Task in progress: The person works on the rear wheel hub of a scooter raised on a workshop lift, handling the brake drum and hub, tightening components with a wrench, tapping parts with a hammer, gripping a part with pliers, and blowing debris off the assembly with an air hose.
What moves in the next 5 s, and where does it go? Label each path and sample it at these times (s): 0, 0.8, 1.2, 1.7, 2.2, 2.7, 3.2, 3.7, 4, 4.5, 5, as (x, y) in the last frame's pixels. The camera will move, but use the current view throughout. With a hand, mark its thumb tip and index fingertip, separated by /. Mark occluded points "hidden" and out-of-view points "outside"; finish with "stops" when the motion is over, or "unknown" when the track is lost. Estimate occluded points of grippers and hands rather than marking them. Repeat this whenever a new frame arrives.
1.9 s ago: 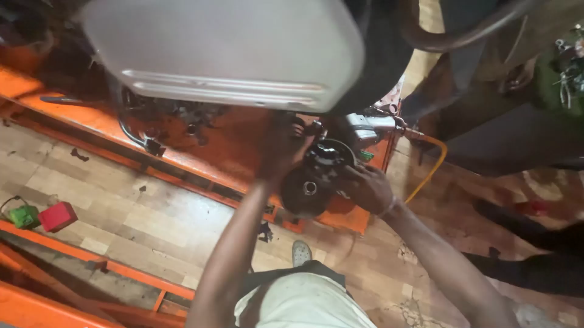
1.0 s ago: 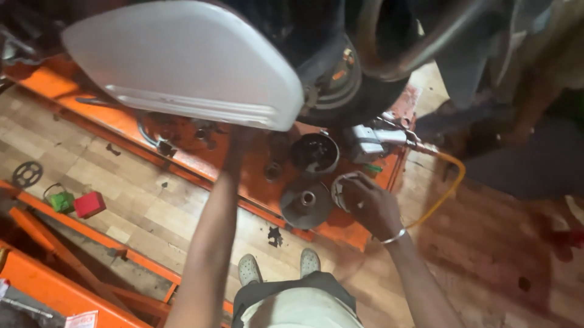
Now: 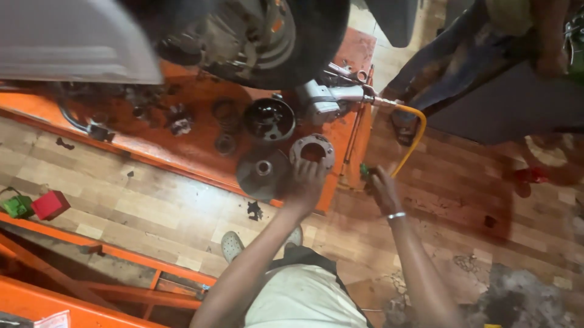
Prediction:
round metal clutch plate assembly: (313, 154) (324, 183) (320, 178) (325, 188) (332, 190) stops
small green-handled screwdriver: (364, 170) (340, 179) (350, 172) (336, 165) (333, 169) (329, 168) (326, 164) hidden hidden hidden hidden
left hand: (325, 178)/(321, 159) (291, 196)/(243, 177) (292, 196)/(271, 185) (344, 209)/(336, 195) (326, 185)/(314, 174) (326, 185)/(319, 175) (323, 182)/(317, 176) (322, 180)/(320, 176) (322, 181)/(317, 172) (324, 182)/(321, 175) (323, 181)/(316, 172)
right hand: (370, 174)/(365, 173) (339, 183)/(341, 167) (349, 172)/(342, 162) (336, 169)/(328, 164) (344, 172)/(334, 169) (341, 173)/(332, 168) (333, 164)/(326, 164) (342, 174)/(328, 169) (345, 174)/(328, 170) (336, 178)/(329, 174) (340, 174)/(328, 169)

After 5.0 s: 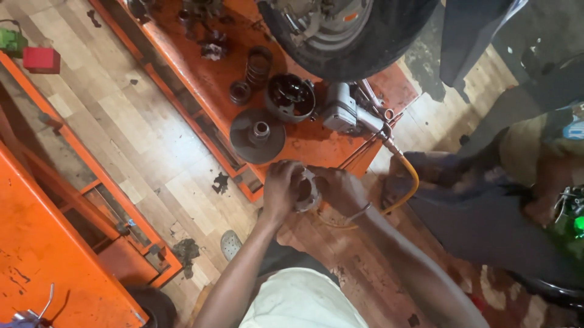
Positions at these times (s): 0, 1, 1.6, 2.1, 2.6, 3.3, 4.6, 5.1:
right hand: (318, 180)/(311, 168) (319, 167)/(316, 166) (319, 184)/(307, 172) (317, 172)/(311, 166) (312, 182)/(306, 172) (316, 178)/(311, 170) stops

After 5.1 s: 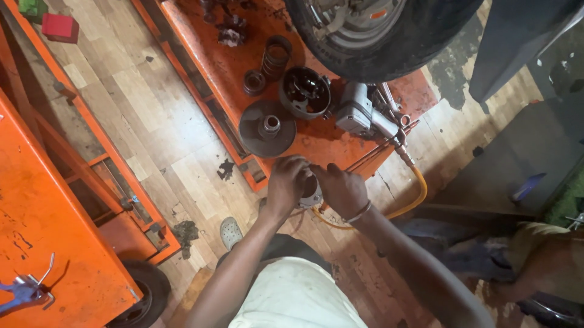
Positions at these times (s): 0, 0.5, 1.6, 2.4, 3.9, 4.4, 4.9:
small green-handled screwdriver: hidden hidden hidden hidden (333, 164) (284, 126) (277, 146)
left hand: (306, 172)/(307, 166) (307, 174)/(307, 163) (306, 174)/(307, 168) (307, 176)/(308, 166) (324, 148)/(324, 144) (269, 114)/(275, 107) outside
right hand: (324, 181)/(313, 167) (326, 179)/(317, 171) (318, 185)/(314, 170) (315, 184)/(312, 167) (333, 171)/(334, 155) (293, 141)/(287, 116) (275, 157)/(279, 138)

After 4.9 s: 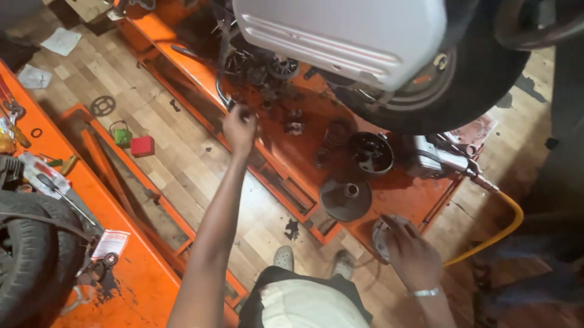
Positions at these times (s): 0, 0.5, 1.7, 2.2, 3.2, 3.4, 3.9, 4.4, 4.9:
round metal clutch plate assembly: (391, 239) (391, 239) (391, 246) (397, 249) (405, 257) (408, 252) (403, 247) stops
small green-handled screwdriver: (387, 224) (408, 262) (443, 262) hidden hidden hidden (429, 256) (419, 260) (412, 269)
left hand: (251, 114)/(251, 109) (244, 97)/(243, 94) (423, 268)/(391, 238) (407, 259)/(398, 234) (406, 243)/(404, 232) (407, 240)/(405, 230) (398, 230)/(395, 226) (261, 117)/(257, 114) (245, 107)/(245, 101)
right hand: (389, 236)/(386, 217) (406, 271)/(411, 253) (442, 267)/(441, 259) (429, 250)/(423, 239) (412, 246)/(405, 232) (420, 240)/(415, 230) (416, 270)/(424, 243) (403, 275)/(418, 255) (401, 276)/(410, 255)

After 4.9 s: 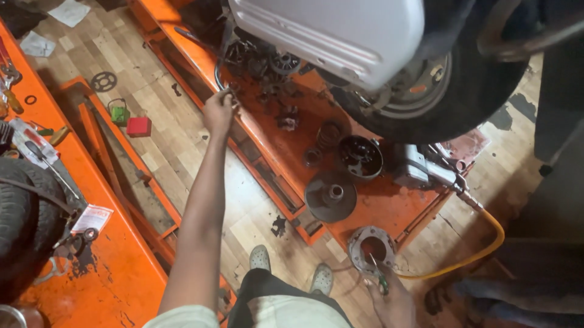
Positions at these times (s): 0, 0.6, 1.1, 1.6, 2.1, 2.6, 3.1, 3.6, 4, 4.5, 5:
left hand: (230, 95)/(232, 90) (346, 269)/(339, 247) (368, 249)/(362, 232) (367, 251)/(366, 230) (366, 246)/(364, 229) (364, 247)/(365, 230) stops
right hand: (368, 283)/(381, 262) (367, 272)/(375, 257) (397, 256)/(388, 242) (390, 244)/(384, 236) (381, 227)/(378, 226) (380, 250)/(373, 235) (385, 238)/(377, 231) (380, 231)/(376, 230) (378, 248)/(378, 239) (381, 237)/(377, 231) (377, 249)/(375, 238)

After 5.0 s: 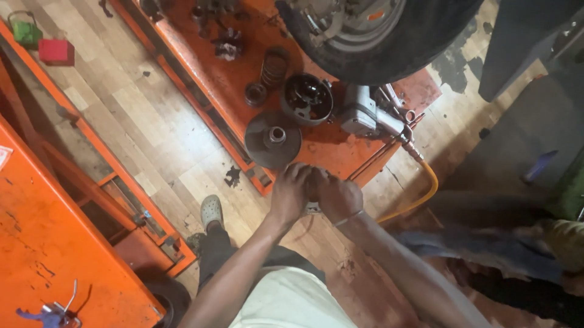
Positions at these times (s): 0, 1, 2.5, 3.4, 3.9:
small green-handled screwdriver: hidden hidden (319, 166) (304, 170) (337, 214)
left hand: (304, 182)/(310, 168) (305, 177)/(309, 167) (305, 200)/(311, 175) (215, 104)/(216, 96) (168, 3)/(170, 11)
right hand: (318, 186)/(318, 175) (323, 177)/(321, 171) (325, 168)/(322, 164) (305, 174)/(300, 168) (338, 214)/(333, 212)

